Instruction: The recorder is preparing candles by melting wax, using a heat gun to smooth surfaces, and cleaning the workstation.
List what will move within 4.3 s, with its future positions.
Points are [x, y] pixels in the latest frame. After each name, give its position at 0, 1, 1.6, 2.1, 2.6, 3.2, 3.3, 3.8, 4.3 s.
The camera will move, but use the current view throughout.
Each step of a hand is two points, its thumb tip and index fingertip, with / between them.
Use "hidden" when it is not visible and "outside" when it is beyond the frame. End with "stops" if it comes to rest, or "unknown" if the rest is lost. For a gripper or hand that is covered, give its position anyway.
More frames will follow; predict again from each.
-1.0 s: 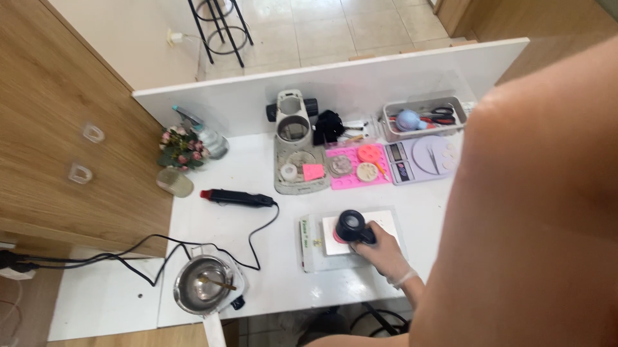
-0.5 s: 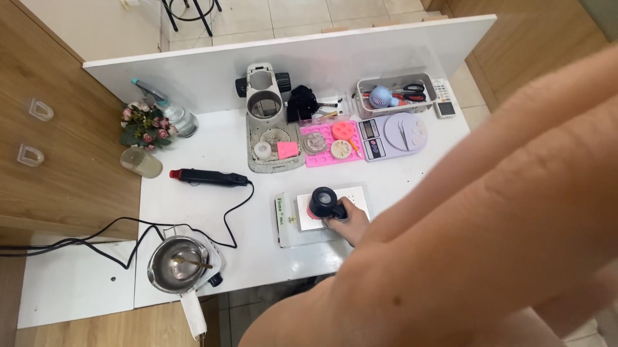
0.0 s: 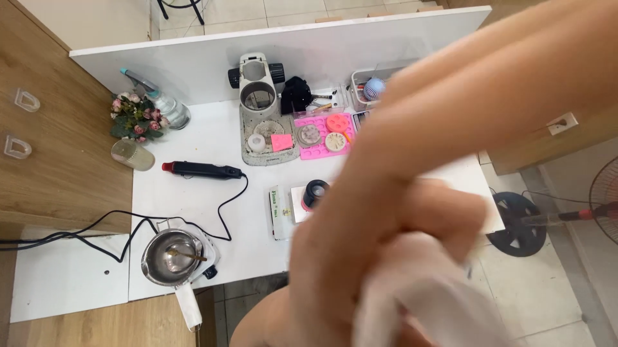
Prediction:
crumpled white tissue: hidden [290, 224] [304, 213] [294, 208] stops

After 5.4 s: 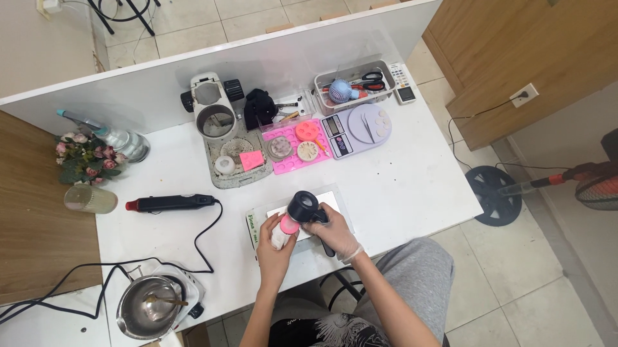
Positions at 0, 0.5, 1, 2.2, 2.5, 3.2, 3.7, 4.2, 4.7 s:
black handheld fan: [307, 210] [305, 207] [303, 211] [302, 226] [300, 220] stops
round pink silicone mold: [290, 224] [288, 222] [288, 227] [287, 246] [288, 237] [291, 245] stops
crumpled white tissue: [279, 237] [277, 236] [277, 241] [286, 256] [295, 251] [303, 257] [302, 258] [302, 256] [303, 253]
left hand: [296, 234]/[276, 215] [294, 232]/[274, 215] [294, 234]/[273, 217] [297, 238]/[272, 223] [304, 241]/[274, 230] [309, 246]/[264, 244] [308, 247]/[265, 243] [308, 244]/[266, 240] [310, 242]/[267, 238]
right hand: [304, 225]/[306, 215] [303, 224]/[306, 214] [302, 226]/[305, 214] [310, 236]/[302, 216] [304, 232]/[299, 227] [309, 231]/[304, 235] stops

